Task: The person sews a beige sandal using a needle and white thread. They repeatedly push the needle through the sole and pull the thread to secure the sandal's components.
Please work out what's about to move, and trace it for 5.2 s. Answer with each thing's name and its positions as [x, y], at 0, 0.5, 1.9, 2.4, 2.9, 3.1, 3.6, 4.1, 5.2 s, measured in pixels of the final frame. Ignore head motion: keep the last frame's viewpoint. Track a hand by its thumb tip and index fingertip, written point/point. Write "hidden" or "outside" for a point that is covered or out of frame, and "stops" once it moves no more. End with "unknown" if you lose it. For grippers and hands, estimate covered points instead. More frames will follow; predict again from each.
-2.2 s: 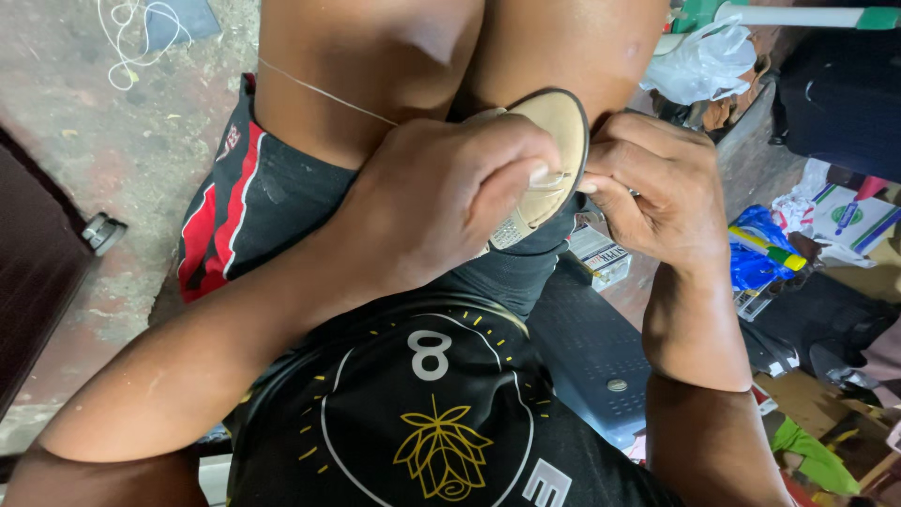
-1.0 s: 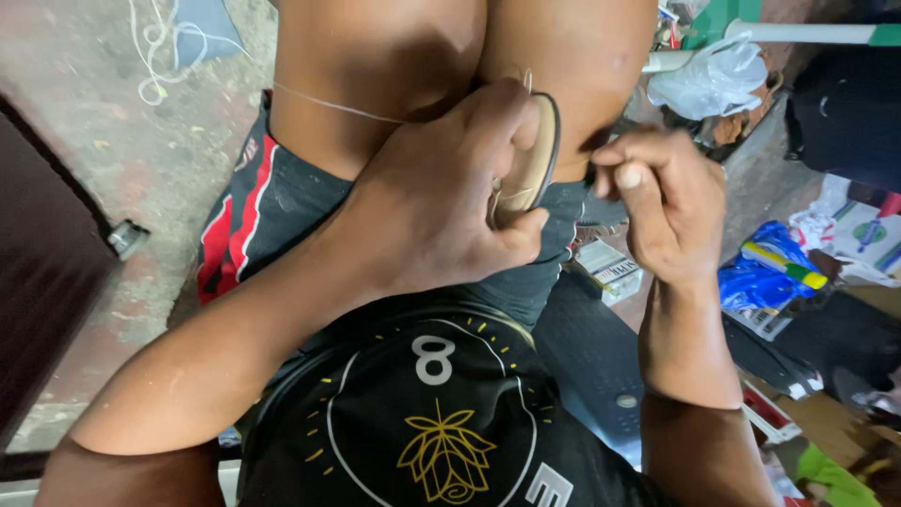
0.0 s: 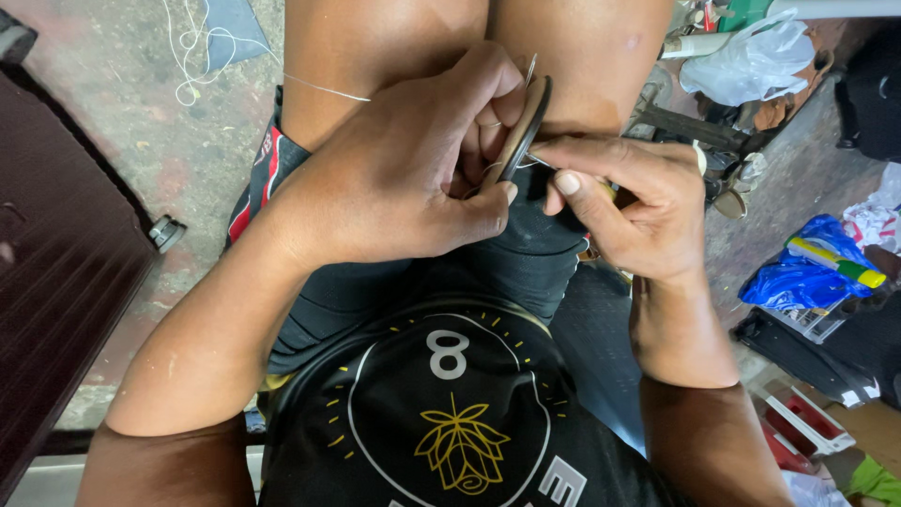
beige sandal: [520, 135] [526, 145] [526, 193] [528, 196] [510, 180] [521, 181] [532, 176] [545, 171] [538, 150]
yellow-handled stitching awl: [597, 184] [619, 174] [639, 184] [641, 182] [633, 169] [650, 165] [646, 161] [647, 169] hidden
white thread: [328, 89] [337, 97] [341, 105] [347, 104] [469, 173] [385, 141] [328, 103] [365, 113] [368, 113]
left hand: [516, 197]/[513, 111] [542, 209]/[517, 131] [542, 151]/[523, 135] [549, 155]/[523, 132] [431, 118]/[408, 117] [289, 111]/[272, 83] [440, 144]/[451, 170] [524, 170]/[531, 150] [525, 160]/[514, 150]
right hand: [559, 169]/[547, 149] [584, 168]/[565, 146] [618, 175]/[584, 160] [608, 178]/[585, 169] [593, 169]/[585, 168] [605, 168]/[601, 167] [597, 165]/[597, 164] [600, 166]/[595, 156] [565, 153]/[629, 164]

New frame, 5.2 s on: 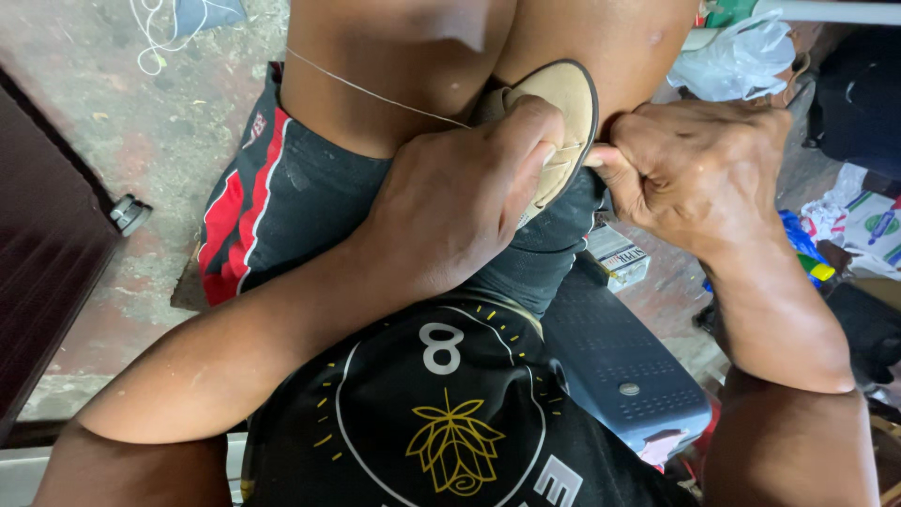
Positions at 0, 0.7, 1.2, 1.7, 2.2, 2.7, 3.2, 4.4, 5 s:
beige sandal: [560, 145] [555, 155] [592, 87] [581, 108] [581, 149] [581, 187] [506, 157] [520, 155] [546, 165]
yellow-handled stitching awl: hidden [647, 153] [685, 179] [735, 211] [677, 202] [625, 193] [578, 185] hidden hidden
white thread: [377, 96] [375, 85] [405, 97] [436, 110] [363, 97] [418, 114] [486, 151] [375, 53] [495, 87]
left hand: [546, 154]/[536, 143] [591, 224]/[584, 96] [622, 162]/[641, 148] [590, 205]/[684, 115] [586, 230]/[664, 83] [593, 224]/[670, 102] [459, 145]/[471, 169] [523, 149]/[475, 158] [529, 160]/[520, 133]
right hand: [580, 147]/[643, 161] [642, 150]/[677, 170] [595, 206]/[632, 181] [663, 207]/[673, 205] [774, 73]/[785, 60] [612, 184]/[605, 146] [504, 185]/[555, 125] [536, 224]/[658, 71] [657, 148]/[650, 164]

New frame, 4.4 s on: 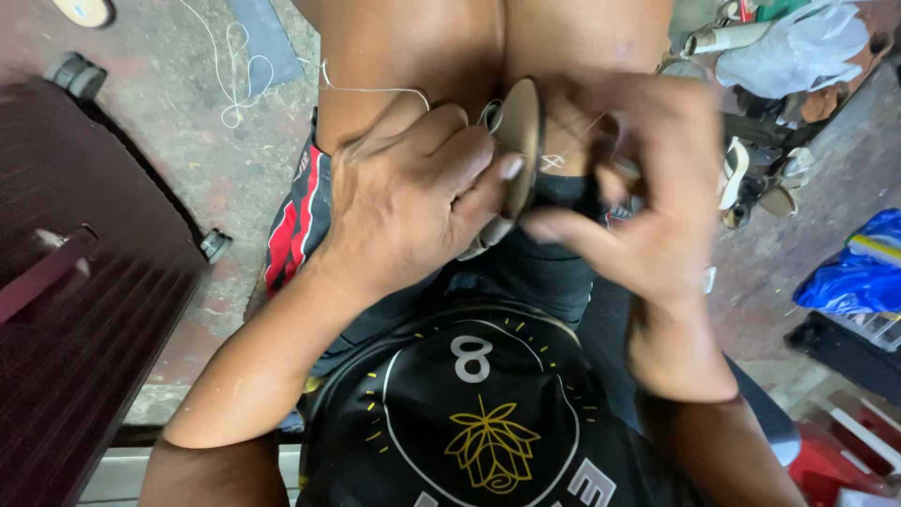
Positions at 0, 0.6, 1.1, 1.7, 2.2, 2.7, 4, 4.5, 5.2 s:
beige sandal: [514, 162] [526, 167] [540, 153] [518, 131] [505, 149] [531, 153] [582, 182] [586, 180] [563, 168]
yellow-handled stitching awl: hidden hidden hidden [732, 173] [597, 210] [611, 210] [687, 162] [689, 163] [703, 153]
white thread: [377, 90] [475, 105] [408, 58] [357, 115] [343, 115] [374, 122] [391, 110] [393, 111] [441, 146]
left hand: [516, 156]/[472, 168] [511, 164]/[498, 141] [548, 156]/[496, 155] [500, 178]/[493, 120] [488, 205]/[481, 133] [523, 203]/[518, 151] [596, 141]/[568, 152] [596, 149]/[564, 153] [218, 133]/[204, 75]
right hand: [532, 224]/[629, 72] [639, 143]/[642, 159] [697, 79]/[659, 130] [805, 117]/[717, 101] [538, 190]/[521, 153] [553, 182]/[544, 146] [636, 160]/[627, 144] [636, 165]/[633, 158] [647, 165]/[654, 162]

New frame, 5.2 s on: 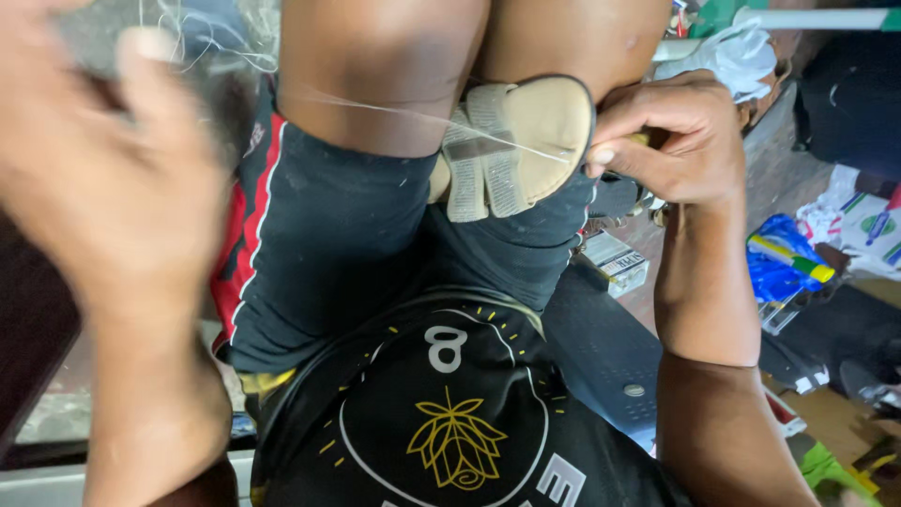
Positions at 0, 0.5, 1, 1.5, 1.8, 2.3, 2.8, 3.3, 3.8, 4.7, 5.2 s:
beige sandal: [515, 148] [521, 141] [536, 136] [528, 136] [528, 137] [524, 139] [535, 96] [486, 160] [477, 166] [494, 126] [514, 171]
yellow-handled stitching awl: [638, 139] [632, 140] [626, 150] [628, 144] [629, 140] [631, 134] [598, 157] [560, 183] [563, 189] [673, 209] [654, 205]
white thread: [401, 114] [315, 93] [331, 113] [320, 110] [320, 115] [346, 123] [379, 129] [523, 160] [495, 111] [367, 139] [335, 129]
left hand: [157, 78]/[141, 10] [467, 149]/[457, 170] [512, 155]/[516, 138] [511, 156]/[498, 153] [518, 146]/[500, 146] [549, 194]/[537, 75] [576, 176]/[588, 159] [522, 126]/[520, 85] [448, 120]/[469, 66] [550, 239]/[601, 134] [542, 251]/[578, 93]
right hand: [590, 148]/[596, 146] [587, 142]/[584, 139] [581, 149]/[573, 136] [558, 159]/[590, 148] [552, 151]/[628, 157] [624, 121]/[661, 153] [576, 185]/[623, 190] [515, 164]/[533, 147] [505, 170]/[527, 154] [576, 212]/[627, 208] [740, 83]/[742, 81]

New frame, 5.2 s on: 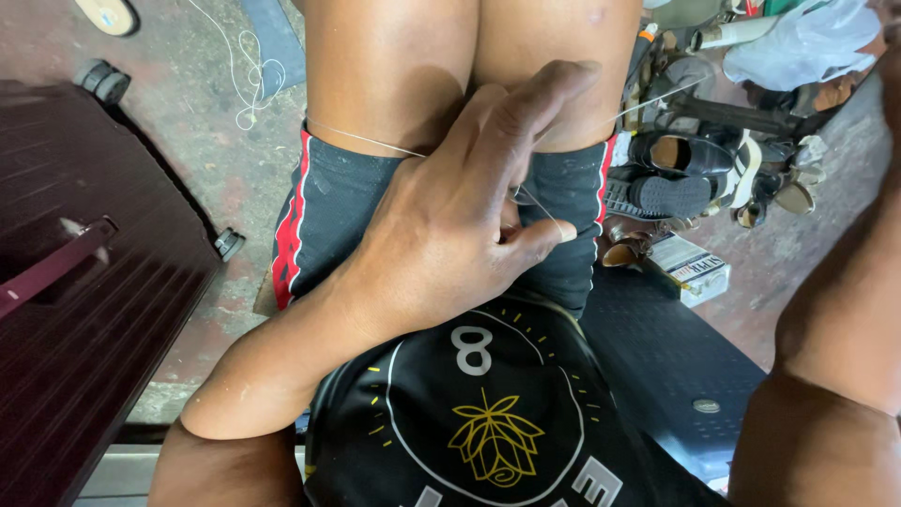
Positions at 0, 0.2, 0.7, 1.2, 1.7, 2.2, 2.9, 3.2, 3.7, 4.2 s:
beige sandal: [513, 156] [521, 174] [506, 157] [504, 149] [502, 154] [501, 149] [506, 149] [502, 136] [518, 125] [515, 123]
yellow-handled stitching awl: [676, 183] [669, 182] [651, 180] [565, 170] [586, 167] [624, 210] [582, 163] [608, 137] [662, 84] [671, 103]
white thread: [369, 139] [376, 144] [475, 161] [495, 152] [397, 129] [336, 92] [439, 136] [366, 86] [375, 72] [376, 74]
left hand: [560, 240]/[566, 69] [561, 227]/[555, 73] [474, 190]/[493, 124] [466, 154]/[464, 132] [304, 104]/[258, 106] [494, 175]/[454, 165] [460, 149]/[449, 148] [506, 176]/[478, 137] [524, 161]/[471, 144] [532, 180]/[466, 139]
right hand: [814, 48]/[819, 46] [770, 83]/[762, 70] [635, 196]/[629, 131] [501, 184]/[532, 119] [518, 179]/[559, 117] [567, 260]/[602, 109] [503, 189]/[551, 152] [632, 129]/[644, 150] [682, 69]/[650, 122] [704, 46]/[671, 110]

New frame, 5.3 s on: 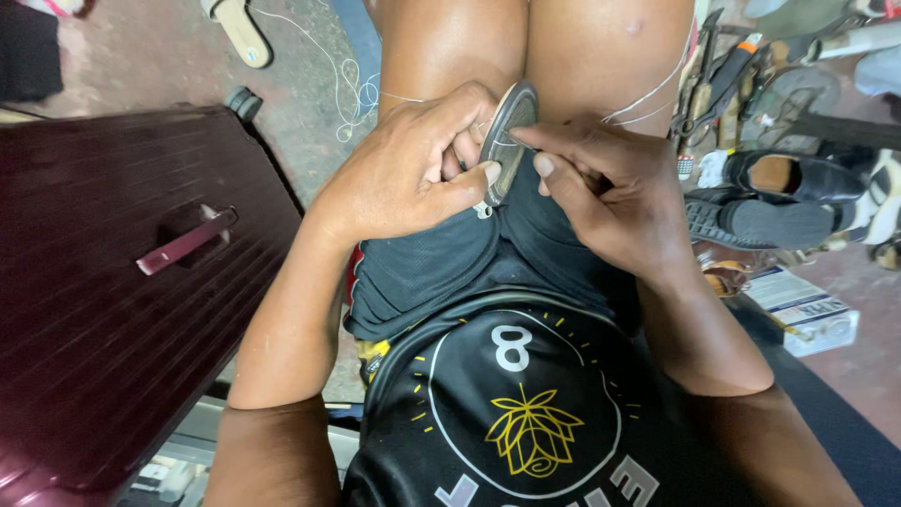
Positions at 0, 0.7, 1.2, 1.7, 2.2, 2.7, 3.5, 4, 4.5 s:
beige sandal: [507, 144] [533, 139] [533, 165] [561, 159] [553, 151] [553, 150] [584, 151] [587, 149] [548, 157]
yellow-handled stitching awl: [594, 176] [634, 170] [660, 152] [671, 158] [655, 151] [640, 144] [672, 143] [675, 145] [644, 168]
white thread: [403, 97] [431, 97] [392, 95] [414, 95] [412, 97] [388, 95] [407, 93] [393, 112] [394, 122]
left hand: [491, 172]/[489, 140] [525, 183]/[515, 141] [542, 132]/[536, 137] [554, 133]/[542, 146] [551, 124]/[550, 131] [524, 115]/[512, 123] [482, 149]/[465, 147] [498, 195]/[492, 134] [466, 139]/[469, 158]
right hand: [541, 158]/[521, 132] [597, 165]/[566, 132] [619, 154]/[599, 140] [624, 149]/[608, 138] [611, 152]/[599, 138] [598, 145]/[605, 142] [630, 150]/[635, 149] [629, 150]/[633, 153] [600, 170]/[597, 163]

